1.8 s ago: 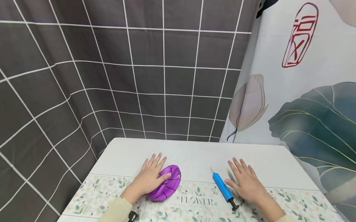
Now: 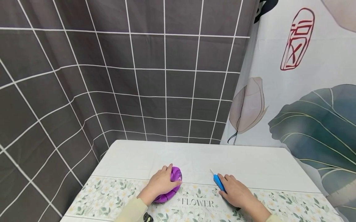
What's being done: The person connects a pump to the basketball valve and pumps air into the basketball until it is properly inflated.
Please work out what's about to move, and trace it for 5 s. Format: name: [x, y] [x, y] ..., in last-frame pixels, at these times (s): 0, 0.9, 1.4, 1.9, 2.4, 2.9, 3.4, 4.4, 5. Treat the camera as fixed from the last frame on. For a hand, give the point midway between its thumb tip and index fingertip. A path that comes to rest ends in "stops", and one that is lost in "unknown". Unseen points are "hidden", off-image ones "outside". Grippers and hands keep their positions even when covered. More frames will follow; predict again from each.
small purple basketball: [167, 186] [169, 184] [170, 181] [174, 182] [175, 183] [175, 184] [169, 184] [164, 187] [163, 187]
blue hand pump with black plunger: [223, 189] [226, 181] [221, 177] [217, 173] [215, 168] [213, 169] [209, 172] [205, 177] [201, 177]
left hand: [178, 174] [179, 170] [179, 171] [182, 174] [185, 175] [185, 175] [185, 178] [185, 180] [181, 179]
right hand: [221, 185] [224, 179] [218, 175] [215, 174] [211, 170] [211, 171] [205, 173] [200, 177] [200, 176]

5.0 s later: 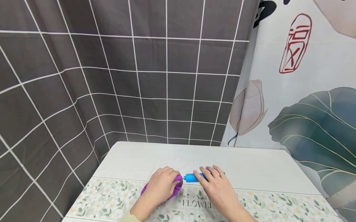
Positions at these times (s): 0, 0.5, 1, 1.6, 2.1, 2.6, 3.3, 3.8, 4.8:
small purple basketball: [164, 187] [161, 189] [158, 189] [154, 186] stops
blue hand pump with black plunger: [202, 178] [195, 173] [192, 181] [193, 183] [193, 183] stops
left hand: [182, 180] [175, 179] [172, 182] [197, 183] [202, 184] [200, 184] [199, 183] stops
right hand: [201, 176] [215, 171] [210, 179] [211, 182] [212, 180] [214, 180] [236, 175] [215, 178] [235, 175]

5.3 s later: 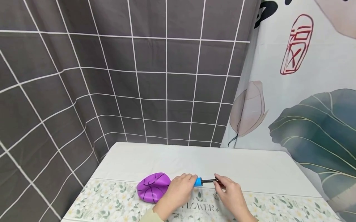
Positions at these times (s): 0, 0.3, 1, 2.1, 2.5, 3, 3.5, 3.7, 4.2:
right hand: [217, 180] [210, 181] [231, 179] [209, 182] [211, 183] [230, 180] [230, 179] [224, 181] [208, 184]

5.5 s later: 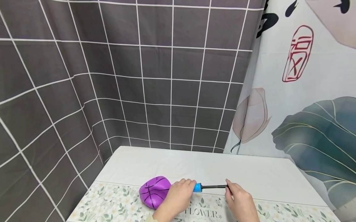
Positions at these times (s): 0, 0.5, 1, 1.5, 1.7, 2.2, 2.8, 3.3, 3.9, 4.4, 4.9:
right hand: [230, 185] [213, 188] [217, 186] [235, 185] [233, 184] [214, 186] [218, 186] [235, 185] [216, 186] [211, 188] [231, 186]

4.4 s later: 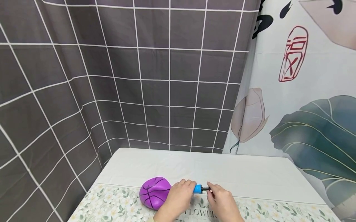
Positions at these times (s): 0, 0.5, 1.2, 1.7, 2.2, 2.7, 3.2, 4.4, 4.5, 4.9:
right hand: [210, 188] [230, 185] [221, 185] [208, 189] [226, 186] [233, 185] [217, 186] [232, 185] [233, 185] [224, 184]

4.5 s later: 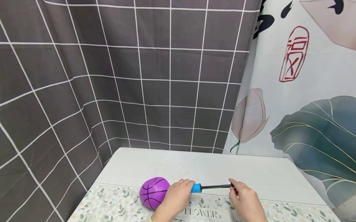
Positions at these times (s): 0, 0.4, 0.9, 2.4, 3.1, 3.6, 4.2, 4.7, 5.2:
right hand: [233, 185] [224, 184] [208, 189] [213, 188] [221, 189] [232, 187] [213, 189] [209, 190] [228, 187]

